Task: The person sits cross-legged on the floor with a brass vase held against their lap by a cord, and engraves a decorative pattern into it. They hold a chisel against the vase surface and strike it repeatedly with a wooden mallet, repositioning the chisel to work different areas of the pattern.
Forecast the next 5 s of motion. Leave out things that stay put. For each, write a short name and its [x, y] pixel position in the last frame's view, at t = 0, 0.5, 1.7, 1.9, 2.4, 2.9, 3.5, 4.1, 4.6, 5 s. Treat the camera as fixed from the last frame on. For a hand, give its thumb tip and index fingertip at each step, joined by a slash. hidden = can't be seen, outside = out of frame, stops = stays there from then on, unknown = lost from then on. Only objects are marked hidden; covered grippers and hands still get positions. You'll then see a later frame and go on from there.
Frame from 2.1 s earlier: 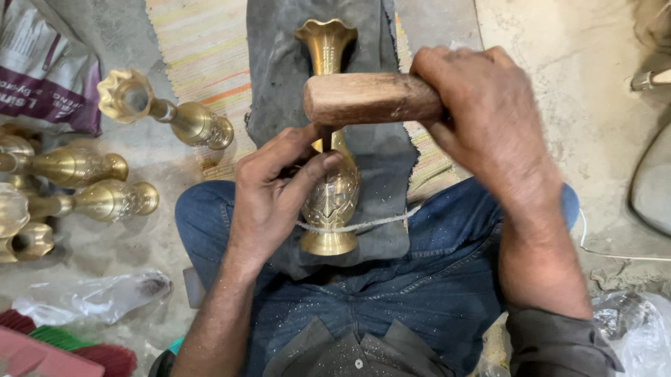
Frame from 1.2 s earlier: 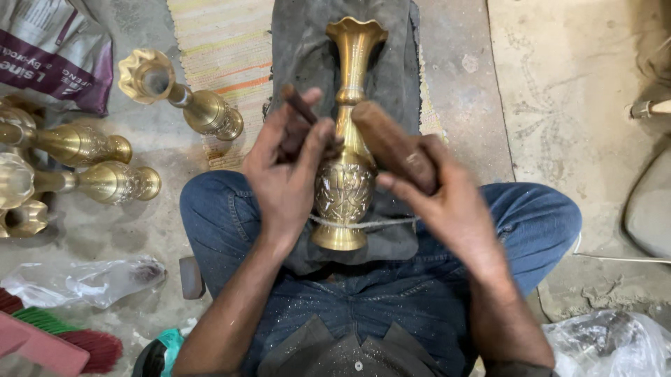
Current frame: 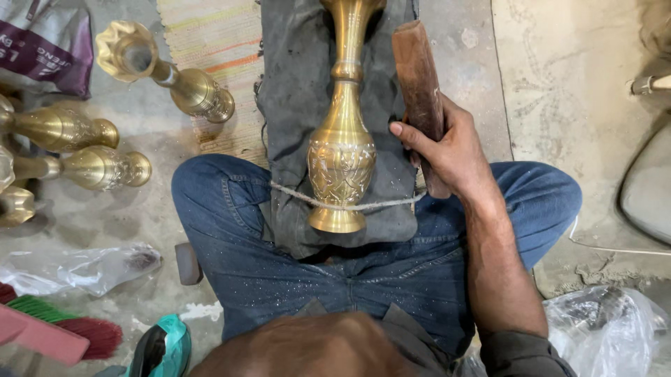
wooden mallet: [424, 107] [421, 107] [419, 106] [422, 107] [409, 147] [387, 134] [436, 117] [464, 113] [527, 83] [479, 113]
metal chisel: hidden hidden hidden hidden [253, 116] [294, 78] [355, 160] [366, 154] [366, 150] [363, 139]
left hand: outside outside/[381, 365] outside/[341, 374] outside/[359, 374] [266, 116]/[263, 95] [307, 87]/[299, 67] [369, 177]/[370, 142] [367, 172]/[371, 135] [368, 172]/[374, 128] [366, 163]/[371, 121]
right hand: [393, 129]/[406, 123] [393, 129]/[405, 118] [393, 128]/[404, 119] [393, 128]/[407, 117] [377, 167]/[388, 149] [351, 178]/[384, 143] [417, 150]/[445, 113] [478, 123]/[495, 103] [470, 106]/[500, 106] [477, 119]/[500, 100]

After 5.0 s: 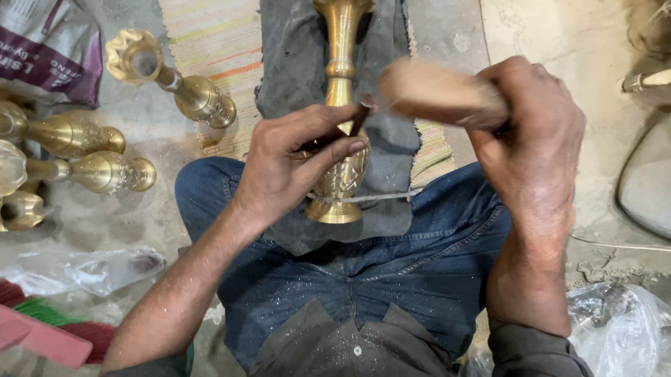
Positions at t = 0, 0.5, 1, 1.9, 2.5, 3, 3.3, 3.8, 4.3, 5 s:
wooden mallet: [463, 101] [506, 90] [446, 107] [459, 84] [482, 89] [493, 81] [446, 106] [456, 101] [451, 99] [453, 105]
metal chisel: [354, 128] [357, 137] [357, 135] [356, 130] [361, 133] [362, 134] [361, 135] [366, 137] stops
left hand: [358, 151]/[361, 110] [365, 157]/[368, 111] [363, 155]/[366, 113] [363, 152]/[363, 108] [366, 154]/[366, 111] [366, 156]/[371, 112] [365, 157]/[369, 111] [368, 155]/[369, 112] [370, 155]/[373, 109] [370, 153]/[376, 110]
right hand: [462, 106]/[482, 86] [452, 103]/[472, 108] [455, 118]/[471, 102] [476, 81]/[485, 71] [473, 106]/[478, 84] [450, 109]/[474, 100] [460, 108]/[469, 95] [453, 109]/[469, 83] [463, 107]/[473, 96] [460, 116]/[472, 102]

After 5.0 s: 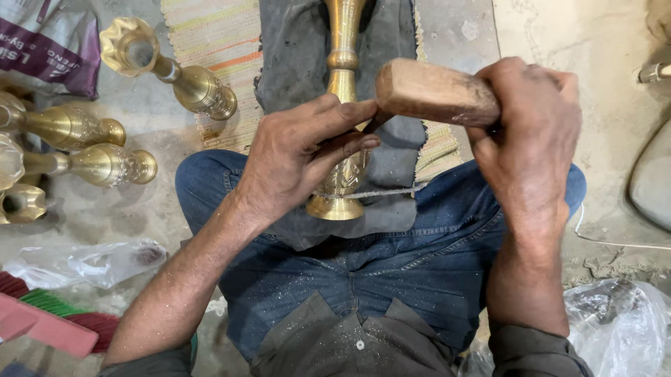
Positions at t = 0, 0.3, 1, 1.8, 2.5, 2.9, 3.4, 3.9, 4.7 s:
wooden mallet: [461, 98] [491, 89] [525, 71] [441, 55] [464, 59] [491, 63] [475, 66] [429, 70] [481, 70]
right hand: [468, 110]/[482, 95] [467, 100]/[494, 82] [460, 97]/[479, 98] [454, 81]/[471, 35] [465, 76]/[486, 45] [430, 86]/[453, 67] [439, 76]/[462, 80] [440, 81]/[464, 82] [440, 79]/[464, 91]

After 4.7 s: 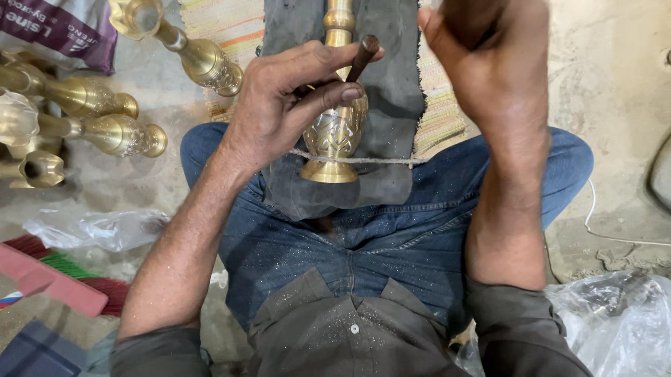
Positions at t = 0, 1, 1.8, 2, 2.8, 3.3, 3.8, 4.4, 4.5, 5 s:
wooden mallet: [472, 17] [437, 16] [431, 16] [428, 20] [479, 16] [469, 20] [439, 16] [437, 15] [476, 18] [438, 12]
right hand: [430, 28]/[455, 40] [455, 8]/[470, 24] [437, 23]/[464, 43] [443, 16]/[473, 40] [441, 16]/[469, 36] [439, 29]/[463, 29] [461, 24]/[481, 13] [435, 21]/[465, 47] [438, 19]/[466, 46] [448, 12]/[463, 33]

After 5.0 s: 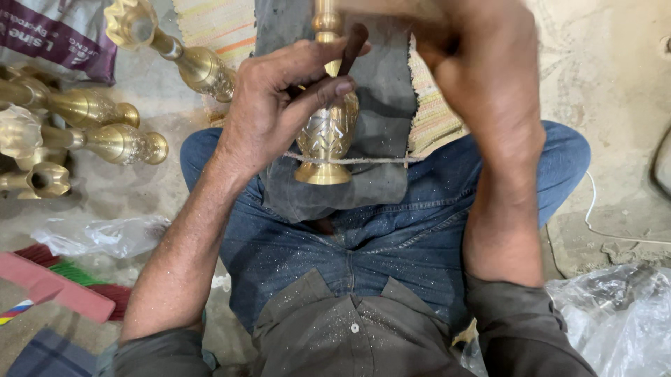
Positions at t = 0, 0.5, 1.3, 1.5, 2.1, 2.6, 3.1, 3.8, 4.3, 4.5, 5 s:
wooden mallet: [421, 13] [417, 16] [440, 16] [428, 13] [470, 12] [452, 18] [419, 17] [412, 19] [340, 50] [314, 53] [344, 40]
metal chisel: [344, 69] [341, 70] [338, 61] [338, 59] [342, 63] [341, 63] [341, 64] [314, 41] [262, 25] [246, 19] [253, 68]
left hand: [349, 89]/[350, 47] [348, 91]/[355, 44] [347, 77]/[344, 35] [345, 82]/[340, 42] [345, 86]/[341, 43] [347, 85]/[349, 36] [345, 84]/[352, 38] [320, 56]/[318, 19] [259, 19]/outside [270, 24]/outside [259, 71]/[250, 44]
right hand: [432, 12]/[447, 32] [419, 27]/[453, 41] [427, 21]/[456, 17] [442, 31]/[462, 10] [424, 7]/[441, 19] [418, 30]/[447, 42] [421, 32]/[455, 40] [382, 50]/outside [334, 117]/[337, 48] [313, 120]/[326, 51] [332, 92]/[358, 59]

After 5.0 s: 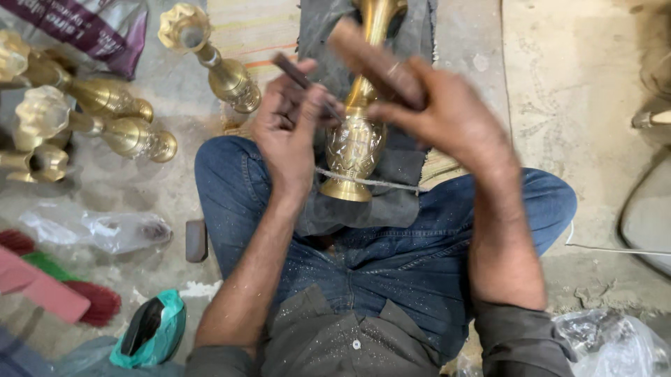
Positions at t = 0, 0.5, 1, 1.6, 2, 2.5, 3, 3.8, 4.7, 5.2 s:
wooden mallet: [390, 75] [393, 102] [415, 59] [444, 56] [477, 59] [453, 60] [447, 67] [460, 59] [477, 64] [459, 59]
metal chisel: [309, 87] [317, 60] [375, 112] [379, 113] [381, 113] [373, 103] [385, 109] stops
left hand: [316, 90]/[309, 66] [323, 64]/[320, 40] [383, 132]/[374, 99] [386, 130]/[380, 99] [387, 127]/[379, 92] [384, 121]/[378, 91] [391, 124]/[385, 89] [393, 124]/[388, 88] [392, 123]/[386, 87] [394, 122]/[389, 92]
right hand: [375, 117]/[396, 93] [373, 137]/[385, 103] [430, 87]/[439, 44] [463, 74]/[478, 43] [446, 66]/[473, 57] [459, 75]/[480, 43] [449, 73]/[471, 62] [448, 69]/[467, 60] [462, 72]/[470, 73] [454, 69]/[463, 65]

